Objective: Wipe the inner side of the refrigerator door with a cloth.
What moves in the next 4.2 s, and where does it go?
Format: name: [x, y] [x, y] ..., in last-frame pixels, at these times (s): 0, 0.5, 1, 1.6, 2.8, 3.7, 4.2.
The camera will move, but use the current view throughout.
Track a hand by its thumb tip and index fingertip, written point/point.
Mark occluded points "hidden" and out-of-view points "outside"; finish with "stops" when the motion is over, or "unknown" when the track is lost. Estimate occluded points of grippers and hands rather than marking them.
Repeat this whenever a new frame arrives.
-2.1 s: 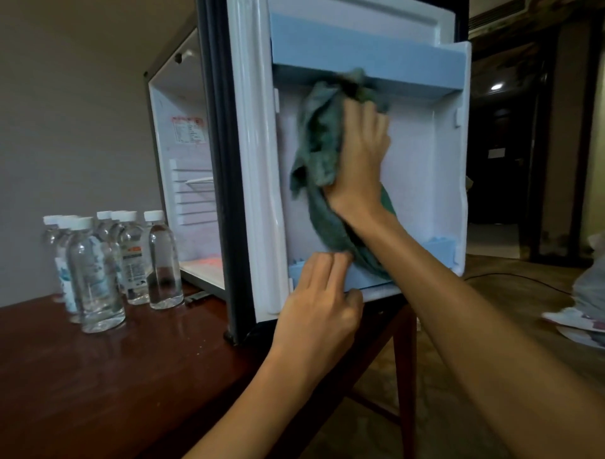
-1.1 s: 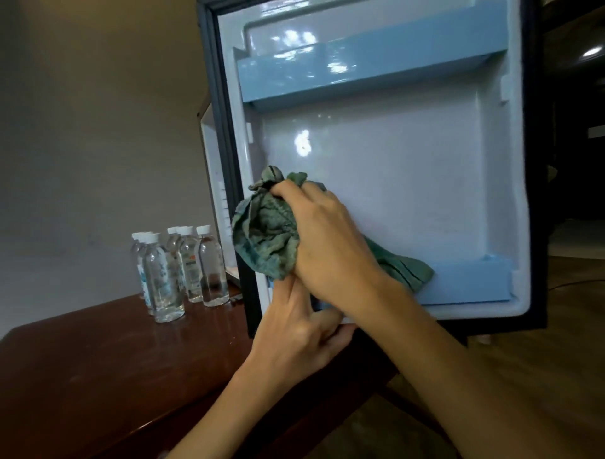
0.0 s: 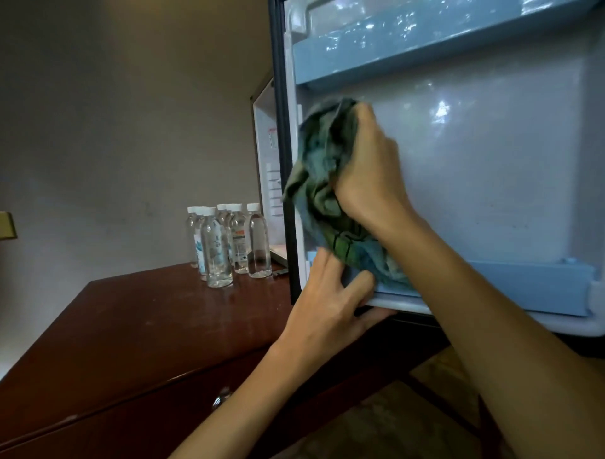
green cleaning cloth: [329, 185] [312, 213] [378, 210] [356, 218] [334, 137] [357, 163] [362, 247]
mini fridge door with blue racks: [440, 151] [436, 147] [436, 147] [461, 153] [465, 144] [468, 143] [473, 160]
left hand: [391, 294]/[356, 289] [332, 268]/[310, 271] [348, 240]/[363, 199] [318, 247]/[341, 206] [292, 156]/[310, 108] [303, 132]/[327, 107] [321, 251]/[336, 220]
right hand: [323, 147]/[336, 122] [299, 197]/[324, 191] [427, 243]/[428, 237] [420, 283]/[423, 260] [419, 288]/[417, 275] [432, 276]/[436, 264] [424, 285]/[428, 272]

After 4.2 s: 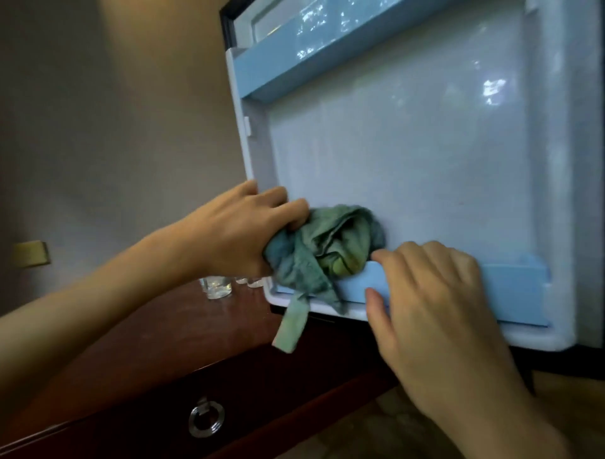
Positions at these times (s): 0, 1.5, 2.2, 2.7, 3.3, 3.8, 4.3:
green cleaning cloth: [323, 251] [479, 201] [463, 66] [436, 222] [337, 138] [501, 96] [492, 221]
mini fridge door with blue racks: [388, 151] [378, 127] [368, 114] [358, 123] [350, 115] [356, 119] [354, 123]
left hand: [282, 257]/[295, 225] [454, 219]/[487, 181] [435, 70]/[435, 18] [417, 228]/[434, 210] [288, 146]/[287, 108] [457, 109]/[494, 38] [467, 232]/[520, 190]
right hand: [376, 286]/[383, 272] [462, 283]/[452, 258] [446, 275]/[469, 306] [461, 281]/[471, 297] [452, 295]/[481, 326] [453, 287]/[485, 314] [475, 287]/[494, 314]

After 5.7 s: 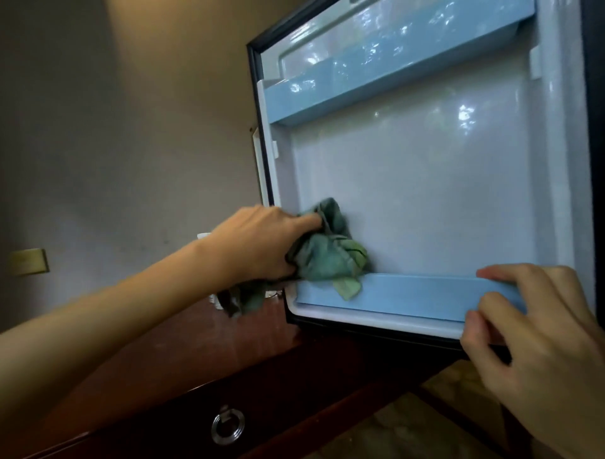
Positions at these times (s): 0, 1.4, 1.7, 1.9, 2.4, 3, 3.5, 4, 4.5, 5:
green cleaning cloth: [320, 254] [313, 257] [309, 286] [314, 288] [328, 298] [545, 138] [528, 227] [474, 226] [448, 222] [462, 152]
mini fridge door with blue racks: [402, 166] [404, 176] [404, 174] [415, 168] [398, 163] [385, 158] [388, 160] [395, 163] stops
left hand: [296, 255]/[316, 226] [295, 233]/[313, 205] [296, 287]/[314, 249] [303, 289]/[320, 250] [306, 323]/[314, 276] [522, 117]/[499, 79] [507, 220]/[518, 182] [475, 229]/[477, 183] [410, 253]/[400, 248] [409, 257]/[400, 252]
right hand: [475, 299]/[490, 325] [481, 298]/[488, 317] [480, 304]/[482, 319] [487, 289]/[500, 310] [485, 287]/[490, 295] [479, 289]/[477, 261] [482, 297]/[483, 276] [462, 250]/[481, 191] [434, 237]/[455, 187] [482, 154]/[459, 113]

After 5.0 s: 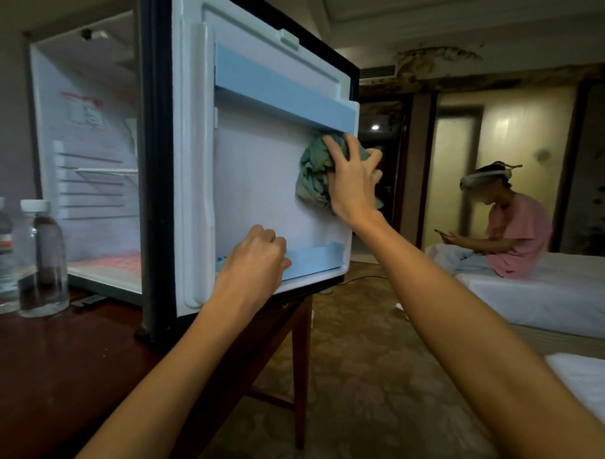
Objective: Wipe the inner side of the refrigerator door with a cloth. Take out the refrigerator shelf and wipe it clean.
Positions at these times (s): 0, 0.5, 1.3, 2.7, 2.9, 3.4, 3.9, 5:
green cleaning cloth: [326, 170] [314, 217] [312, 194] outside outside outside [8, 119] outside
mini fridge door with blue racks: [269, 166] [268, 162] [275, 166] [273, 126] stops
left hand: [286, 254]/[276, 249] [268, 270]/[268, 269] [242, 261]/[242, 266] outside outside outside outside outside
right hand: [339, 176]/[330, 139] [330, 221]/[314, 194] [288, 202]/[310, 173] outside outside outside [2, 136]/[24, 102] outside/[39, 195]

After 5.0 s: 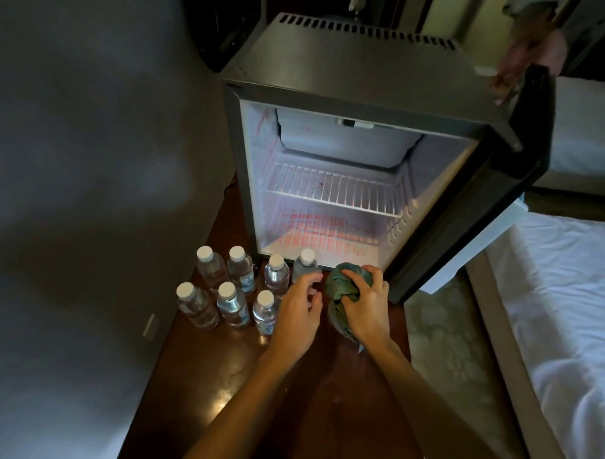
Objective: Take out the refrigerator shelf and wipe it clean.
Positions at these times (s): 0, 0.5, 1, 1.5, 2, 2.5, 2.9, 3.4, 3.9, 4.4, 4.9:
green cleaning cloth: [345, 293] [358, 241] [372, 227] [371, 195] [345, 191] [296, 185] [341, 193] [362, 185] [350, 253] [343, 297] [343, 297]
left hand: [318, 292]/[322, 275] [327, 256]/[334, 248] [315, 225]/[316, 217] [306, 202]/[305, 201] [292, 202]/[295, 205] [282, 209]/[286, 205] [319, 206]/[321, 208] [330, 199]/[333, 206] [325, 198]/[330, 200] [327, 201]/[333, 203] [322, 191]/[336, 195]
right hand: [346, 297]/[345, 272] [361, 243]/[362, 216] [370, 227]/[373, 201] [364, 185]/[383, 167] [334, 181]/[342, 165] [284, 185]/[283, 164] [348, 191]/[348, 169] [366, 181]/[368, 154] [356, 255]/[363, 225] [343, 263]/[347, 238] [337, 126]/[348, 72]

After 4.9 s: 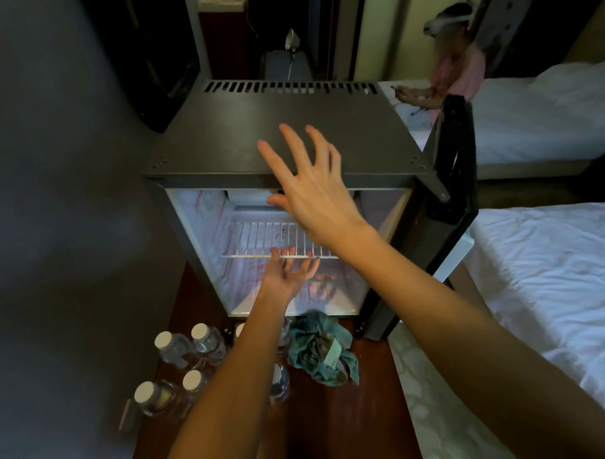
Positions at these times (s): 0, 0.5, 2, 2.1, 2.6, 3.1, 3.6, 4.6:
green cleaning cloth: [321, 348] [321, 348] [321, 348] [321, 348] [317, 344] [317, 342] [321, 347] [288, 406]
white wire shelf: [293, 239] [291, 241] [303, 338] [308, 346] [262, 380] [218, 367] [264, 335] [212, 330]
left hand: [280, 247]/[295, 247] [278, 250]/[290, 248] [266, 338]/[288, 362] [272, 342]/[290, 366] [228, 375]/[250, 405] [159, 369]/[183, 396] [196, 305]/[217, 319] [168, 389]/[198, 394]
right hand: [274, 195]/[273, 144] [273, 184]/[273, 153] [375, 320]/[351, 327] [371, 335]/[352, 342] [311, 356]/[324, 319] [315, 332]/[320, 312] [329, 325]/[333, 296] [290, 393]/[331, 337]

